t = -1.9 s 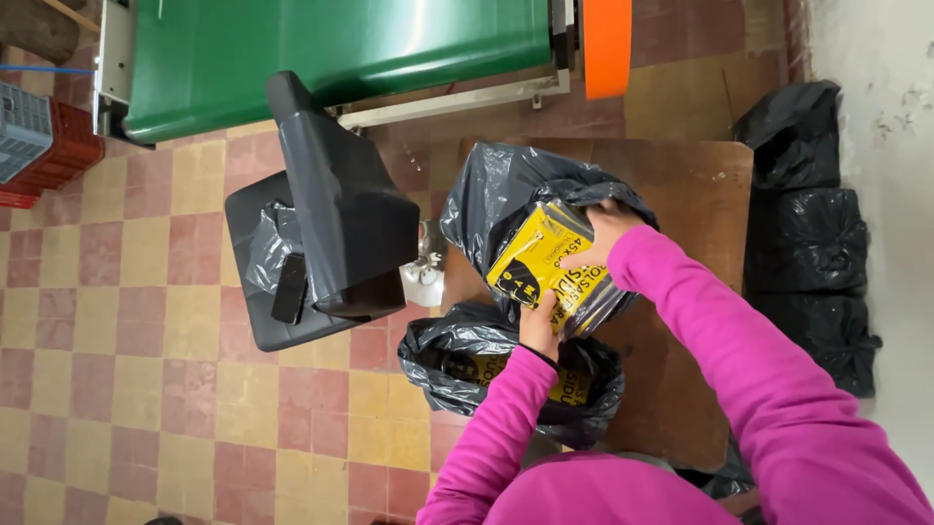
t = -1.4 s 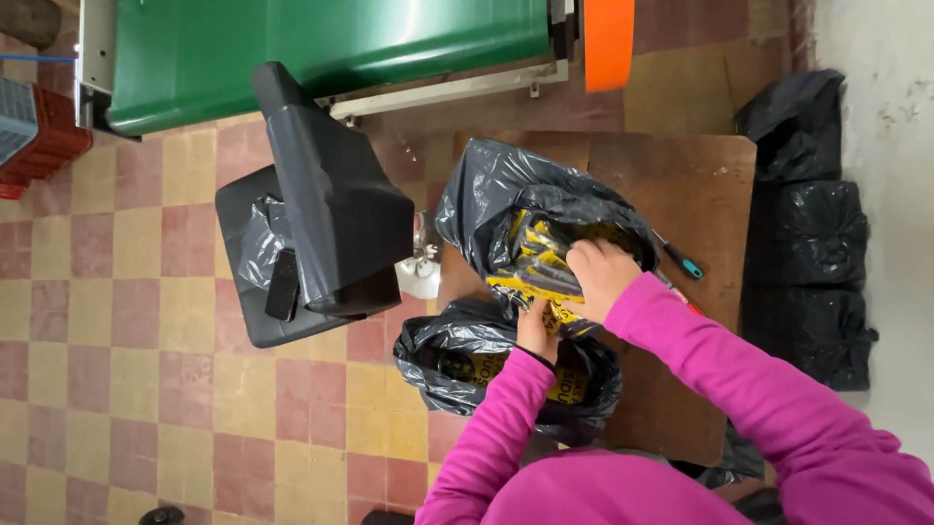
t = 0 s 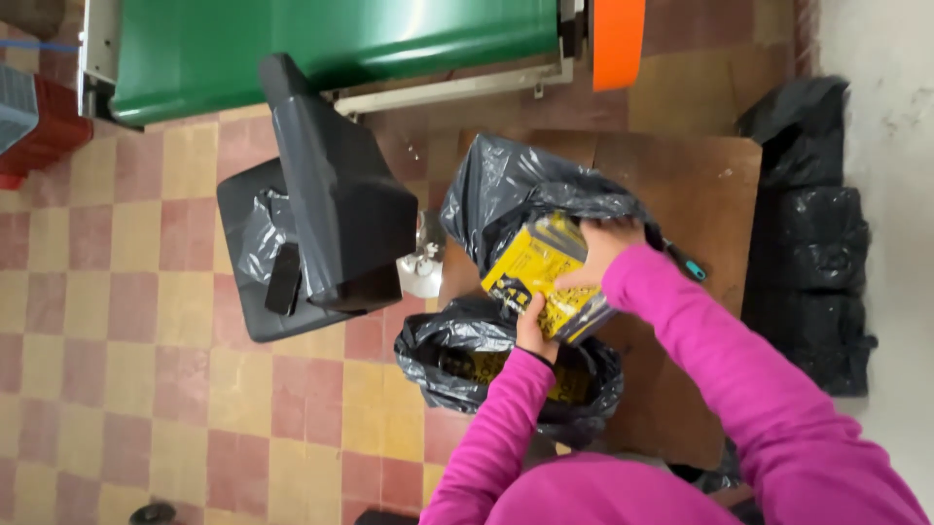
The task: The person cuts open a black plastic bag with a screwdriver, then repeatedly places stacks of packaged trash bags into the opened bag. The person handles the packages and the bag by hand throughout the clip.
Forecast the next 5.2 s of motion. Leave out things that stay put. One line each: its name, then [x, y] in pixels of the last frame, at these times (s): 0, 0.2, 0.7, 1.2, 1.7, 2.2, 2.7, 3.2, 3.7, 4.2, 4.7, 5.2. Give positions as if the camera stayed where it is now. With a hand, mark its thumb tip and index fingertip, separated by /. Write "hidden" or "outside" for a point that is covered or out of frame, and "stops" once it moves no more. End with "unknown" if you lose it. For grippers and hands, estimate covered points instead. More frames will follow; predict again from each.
stack of yellow trash bag packs: [546, 277] [542, 281] [529, 339] [546, 379] [696, 397] [723, 425] [658, 429] [715, 373] outside [835, 423] [754, 435] [766, 331]
left hand: [539, 289]/[551, 280] [535, 296]/[550, 285] [493, 360]/[512, 318] [515, 382]/[530, 347] [651, 403]/[683, 347] [695, 410]/[734, 378] [706, 384]/[685, 383] [632, 523]/[599, 406] outside outside outside outside
right hand: [560, 286]/[584, 221] [561, 309]/[580, 250] [554, 389]/[575, 324] [572, 405]/[604, 347] [768, 422]/[730, 383] [801, 507]/[838, 426] [704, 436]/[656, 394] [727, 322]/[672, 299] [754, 404]/[639, 419] [822, 304]/[769, 270] [779, 380]/[780, 337] [775, 263]/[758, 224]

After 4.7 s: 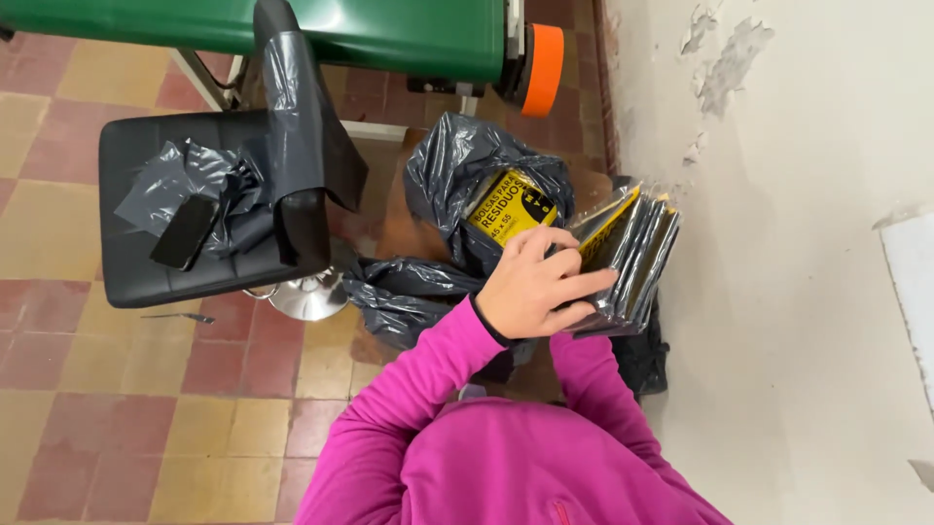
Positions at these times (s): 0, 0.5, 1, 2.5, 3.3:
stack of yellow trash bag packs: [620, 260] [607, 259] [601, 252] [585, 234] [573, 228]
left hand: [585, 305]/[610, 276] [575, 309]/[563, 292] [554, 288]/[582, 275] [567, 289]/[598, 274] [580, 314]/[589, 272]
right hand: [619, 270]/[618, 243] [594, 271]/[584, 247] [563, 256]/[554, 234] [616, 290]/[630, 278] [629, 317]/[636, 308]

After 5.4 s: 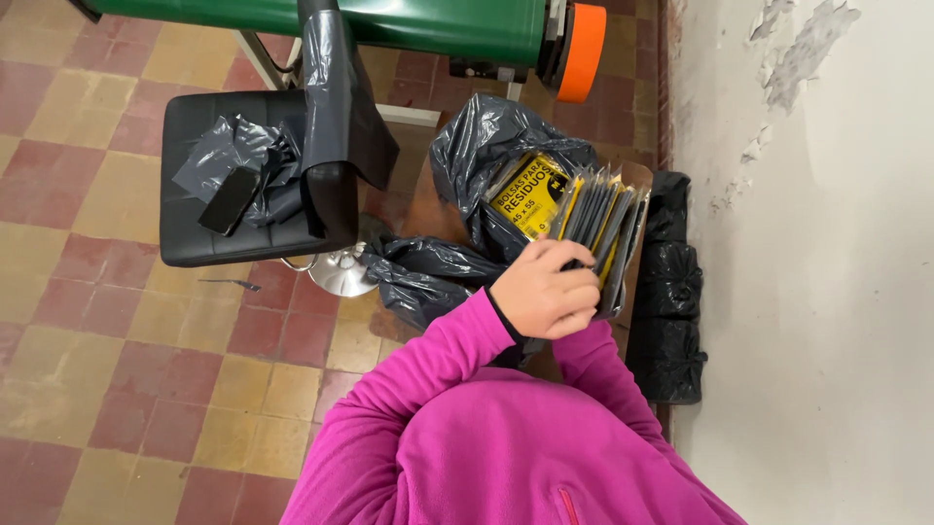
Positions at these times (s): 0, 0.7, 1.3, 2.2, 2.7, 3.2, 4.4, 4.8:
stack of yellow trash bag packs: [598, 241] [543, 313] [531, 310] [452, 326] [550, 381] [575, 371] [552, 391] [517, 361]
small bunch of yellow trash bag packs: hidden [550, 345] [530, 355] [554, 246] [562, 248] stops
black plastic bag: [438, 284] [438, 284] [438, 284] [438, 284] [438, 284] [438, 284] [456, 322] [423, 291]
left hand: [588, 306]/[587, 298] [514, 309]/[516, 286] [504, 340]/[518, 337] [417, 334]/[444, 322] [513, 380]/[511, 347] [526, 376]/[540, 357] [451, 333]/[454, 328] [421, 327]/[475, 332]
right hand: [576, 250]/[562, 226] [561, 350]/[563, 307] [559, 359]/[588, 346] [578, 260]/[589, 256] [569, 396]/[565, 374] [579, 416]/[600, 374] [558, 400]/[528, 377] [544, 374]/[521, 345]

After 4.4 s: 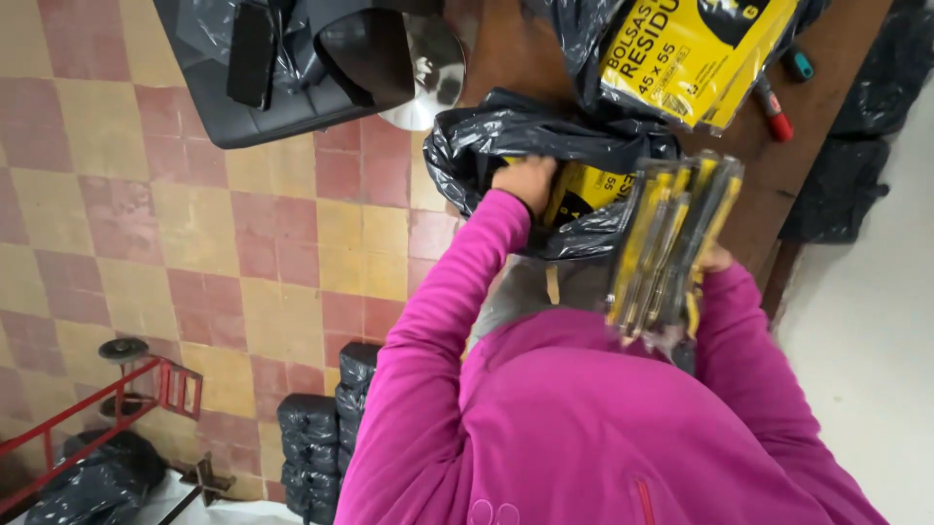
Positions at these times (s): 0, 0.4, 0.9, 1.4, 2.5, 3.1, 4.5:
stack of yellow trash bag packs: [671, 248] [625, 235] [578, 203] [588, 308] [578, 176] [549, 142] [526, 175]
black plastic bag: [547, 175] [496, 167] [496, 167] [496, 167] [595, 191] [607, 164] [522, 169]
large black plastic bag: [649, 36] [649, 36] [649, 36] [649, 36] [649, 36] [649, 36] outside
left hand: [543, 181]/[546, 172] [499, 208]/[570, 198] [520, 209]/[532, 163] [580, 279]/[599, 240] [539, 188]/[529, 148] [535, 79]/[529, 73] outside
right hand: [678, 261]/[640, 230] [663, 244]/[633, 200] [612, 254]/[626, 202] [606, 308]/[594, 248] [577, 185]/[570, 172] [527, 170]/[547, 170] outside

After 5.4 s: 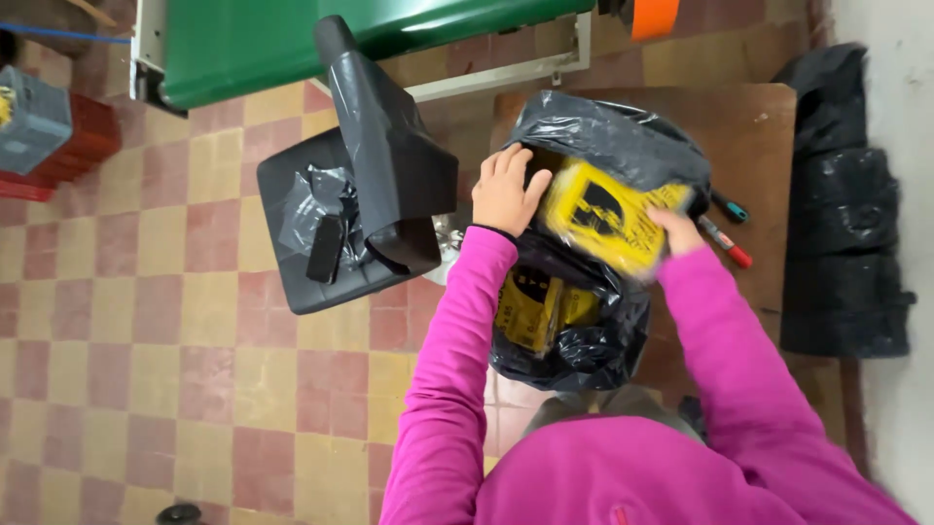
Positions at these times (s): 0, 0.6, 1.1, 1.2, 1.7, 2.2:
stack of yellow trash bag packs: [613, 216] [667, 300] [684, 347] [684, 347] [693, 333] [660, 324]
large black plastic bag: [606, 157] [558, 179] stops
left hand: [543, 175]/[527, 153] [613, 348]/[609, 285] [591, 378]/[596, 354] [591, 379]/[592, 358] [598, 369]/[599, 337] [599, 362]/[581, 314]
right hand: [649, 213]/[637, 205] [669, 307]/[641, 283] [657, 323]/[637, 300] [653, 323]/[635, 300] [685, 313]/[671, 287] [672, 313]/[663, 282]

